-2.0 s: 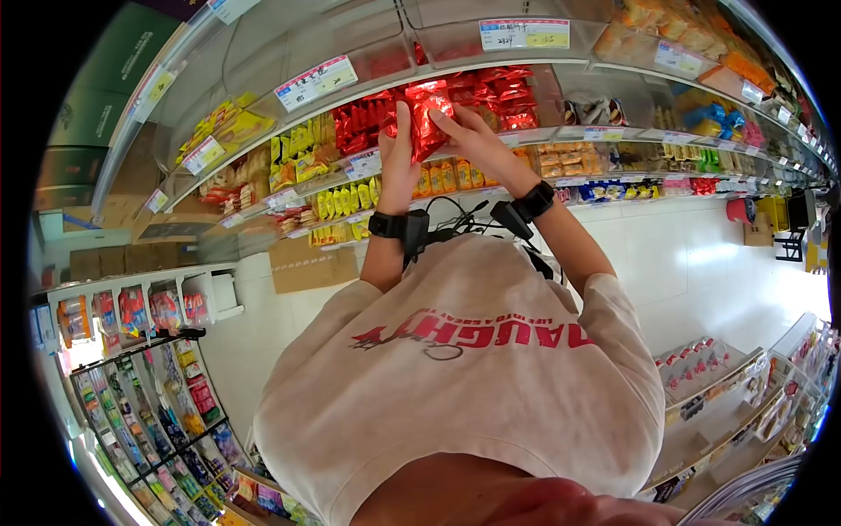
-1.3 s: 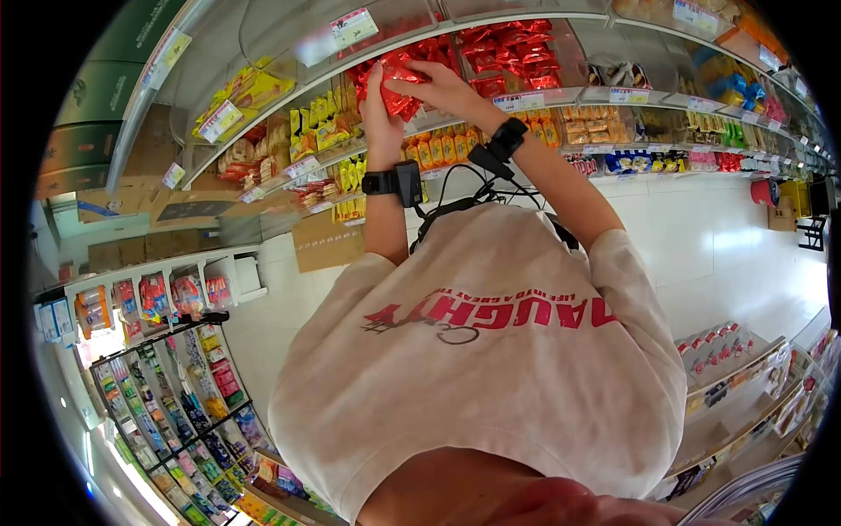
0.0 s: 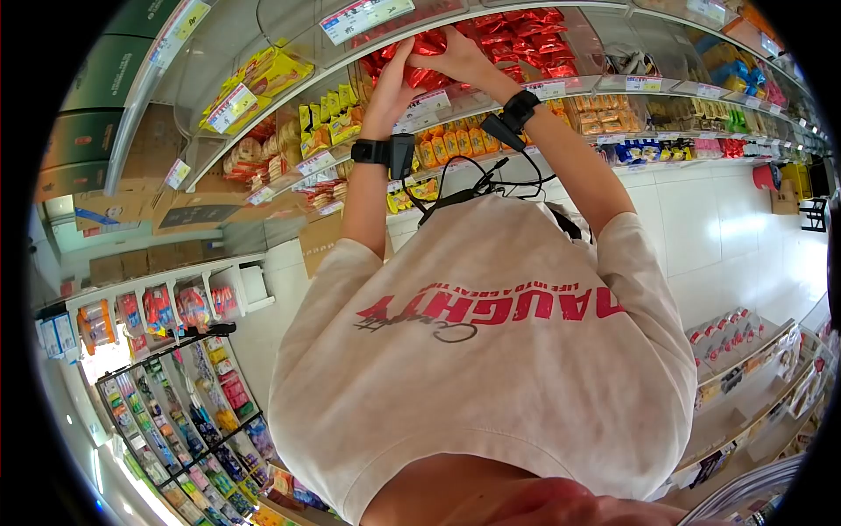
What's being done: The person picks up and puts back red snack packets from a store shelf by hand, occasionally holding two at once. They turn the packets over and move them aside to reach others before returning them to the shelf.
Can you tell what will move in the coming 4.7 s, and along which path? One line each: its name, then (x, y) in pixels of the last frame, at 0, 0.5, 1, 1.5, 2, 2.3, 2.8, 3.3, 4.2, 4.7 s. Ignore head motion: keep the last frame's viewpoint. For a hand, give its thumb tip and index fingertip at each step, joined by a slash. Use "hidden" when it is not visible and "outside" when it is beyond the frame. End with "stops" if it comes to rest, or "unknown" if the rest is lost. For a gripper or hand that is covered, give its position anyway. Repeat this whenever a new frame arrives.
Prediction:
bunch of red snack packets: (426, 60) (423, 58) (426, 61) (423, 64) (410, 64) stops
left hand: (407, 43)/(417, 36) (402, 40)/(416, 33) (405, 58)/(405, 48) (412, 47)/(412, 36) (389, 58)/(387, 51) (385, 56)/(381, 52) (390, 53)/(386, 39) (393, 50)/(385, 37) (375, 67)/(374, 58) (384, 69)/(374, 50)
right hand: (409, 60)/(432, 23) (406, 64)/(438, 28) (415, 41)/(440, 20) (411, 40)/(434, 10) (400, 27)/(430, 7) (392, 39)/(404, 14) (395, 41)/(400, 19) (395, 43)/(399, 22) (426, 39)/(424, 22) (438, 54)/(438, 49)

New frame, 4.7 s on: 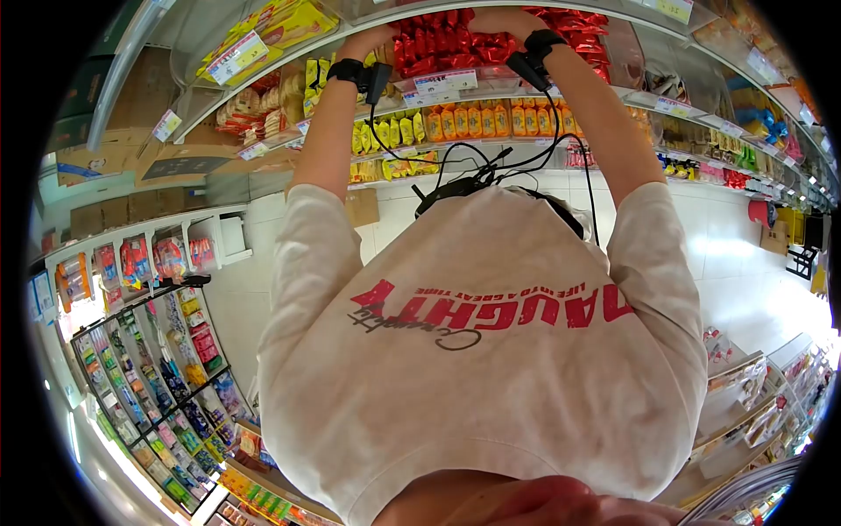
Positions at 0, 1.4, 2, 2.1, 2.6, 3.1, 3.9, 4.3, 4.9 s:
left hand: (408, 35)/(401, 13) (445, 12)/outside (467, 14)/outside (473, 12)/(469, 1) (484, 10)/outside (473, 4)/outside (483, 9)/outside (465, 10)/outside (466, 10)/outside
right hand: (470, 29)/(470, 24) (456, 26)/(464, 5) (582, 133)/(564, 107) (716, 213)/(727, 204) (810, 319)/(821, 296) (811, 286)/(823, 280) (640, 82)/(630, 70) (580, 60)/(579, 51) (570, 64)/(572, 63)

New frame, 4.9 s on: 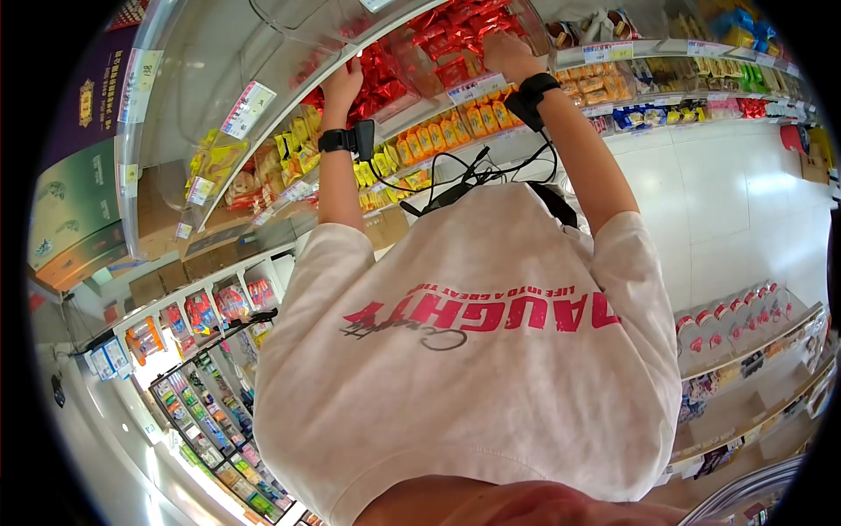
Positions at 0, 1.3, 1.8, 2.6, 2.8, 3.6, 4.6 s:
red foil snack packet: hidden (467, 53) (459, 21) hidden hidden hidden hidden
red foil snack packet: hidden (447, 76) (447, 76) (441, 76) (434, 63) (373, 55) hidden
left hand: (356, 56)/(349, 44) (356, 55)/(351, 44) (361, 59)/(350, 35) (362, 58)/(353, 37) (359, 55)/(351, 35) (361, 52)/(353, 39) (372, 49)/(348, 30)
right hand: (481, 54)/(488, 50) (465, 58)/(475, 44) (444, 41)/(448, 9) (443, 80)/(456, 65) (435, 74)/(440, 53) (366, 39)/(372, 11) (360, 45)/(352, 32)

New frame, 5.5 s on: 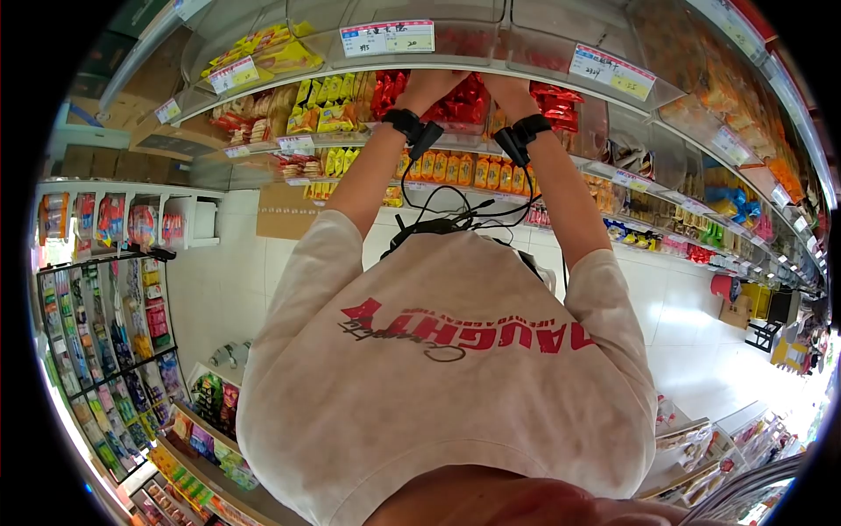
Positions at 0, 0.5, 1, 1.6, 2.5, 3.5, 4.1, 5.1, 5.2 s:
left hand: (472, 66)/(468, 42) (456, 69)/(449, 47) (420, 83)/(407, 54) (411, 69)/(405, 50) (377, 65)/(370, 58) (406, 60)/(388, 47) (406, 57)/(400, 49) (404, 82)/(408, 60) (407, 92)/(407, 64)
right hand: (477, 53)/(485, 38) (516, 71)/(517, 64) (477, 64)/(475, 35) (475, 57)/(472, 52) (474, 52)/(477, 42) (477, 57)/(474, 41) (472, 58)/(472, 36) (461, 65)/(464, 46) (463, 67)/(467, 49)

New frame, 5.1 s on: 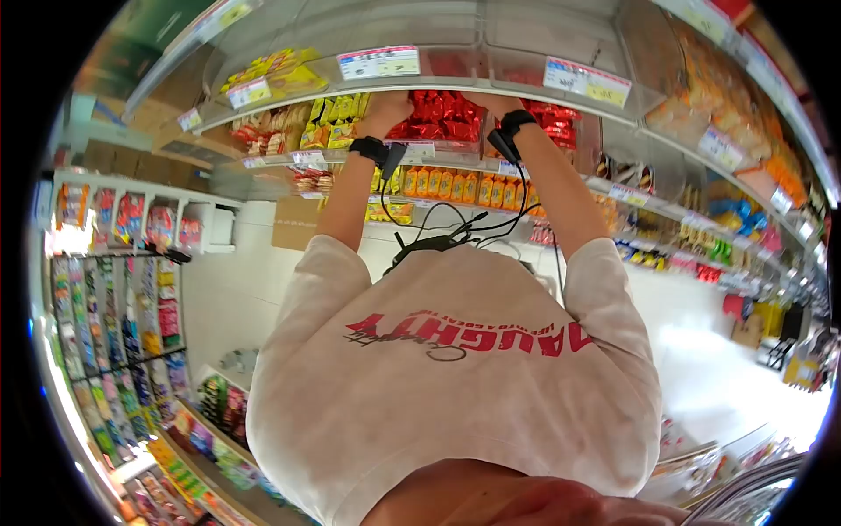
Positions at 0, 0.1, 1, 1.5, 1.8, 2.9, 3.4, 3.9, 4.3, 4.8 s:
red foil snack packet: hidden hidden hidden hidden hidden hidden hidden (551, 124) (502, 181) (468, 176)
left hand: (406, 103)/(410, 81) (409, 112)/(409, 85) (420, 112)/(409, 82) (423, 117)/(418, 88) (428, 152)/(435, 131) (569, 279)/(582, 270) (535, 377)/(539, 386) (478, 186)/(479, 186) (491, 155)/(507, 155) (471, 159)/(482, 154)
right hand: (460, 86)/(463, 67) (463, 88)/(467, 70) (425, 78)/(423, 61) (442, 99)/(437, 77) (536, 116)/(538, 102) (540, 151)/(546, 128) (541, 149)/(554, 127) (551, 134)/(550, 132) (513, 205)/(509, 161) (563, 139)/(561, 126)

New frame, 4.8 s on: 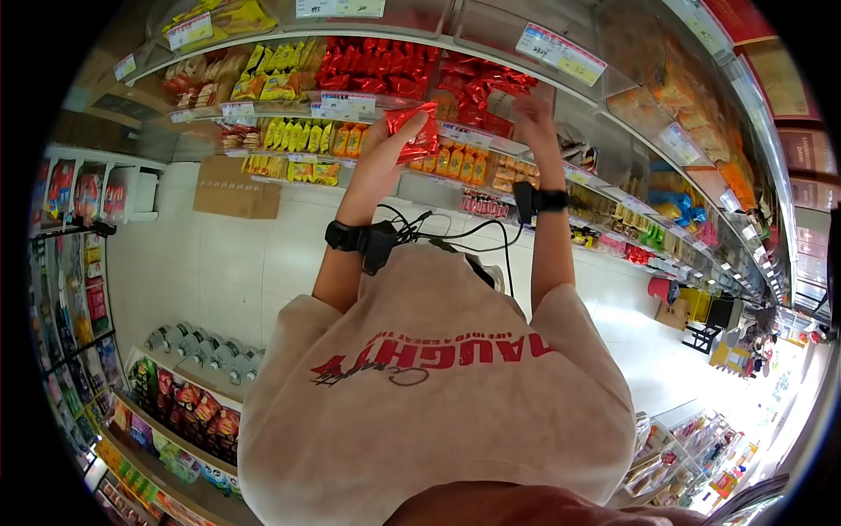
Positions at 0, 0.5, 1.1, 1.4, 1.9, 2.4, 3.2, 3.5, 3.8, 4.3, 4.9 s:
red foil snack packet: (414, 133) (377, 143) (419, 149) (427, 146) (391, 134) (345, 142) (411, 126) (409, 127) (382, 145) (365, 156) (384, 151)
red foil snack packet: hidden (480, 112) (484, 121) (475, 129) (413, 152) (363, 153) (420, 132) (408, 142) (394, 155) (379, 167) (397, 161)
red foil snack packet: hidden hidden hidden hidden hidden (472, 107) (433, 122) (433, 139) (404, 151) (389, 162) (408, 157)
red foil snack packet: hidden hidden hidden hidden hidden hidden hidden hidden hidden (489, 86) (475, 110)
left hand: (420, 115)/(431, 112) (378, 121)/(391, 116) (420, 126)/(436, 129) (415, 115)/(438, 115) (407, 128)/(402, 111) (363, 130)/(343, 107) (395, 107)/(416, 107) (426, 120)/(420, 108) (390, 127)/(383, 113) (369, 139)/(364, 123) (388, 135)/(383, 121)
right hand: (513, 109)/(513, 96) (488, 125)/(497, 110) (501, 117)/(499, 130) (494, 126)/(494, 124) (413, 152)/(423, 155) (461, 108)/(477, 106) (423, 139)/(446, 107) (420, 149)/(438, 122) (455, 106)/(458, 86) (499, 71)/(506, 68) (474, 122)/(483, 104)

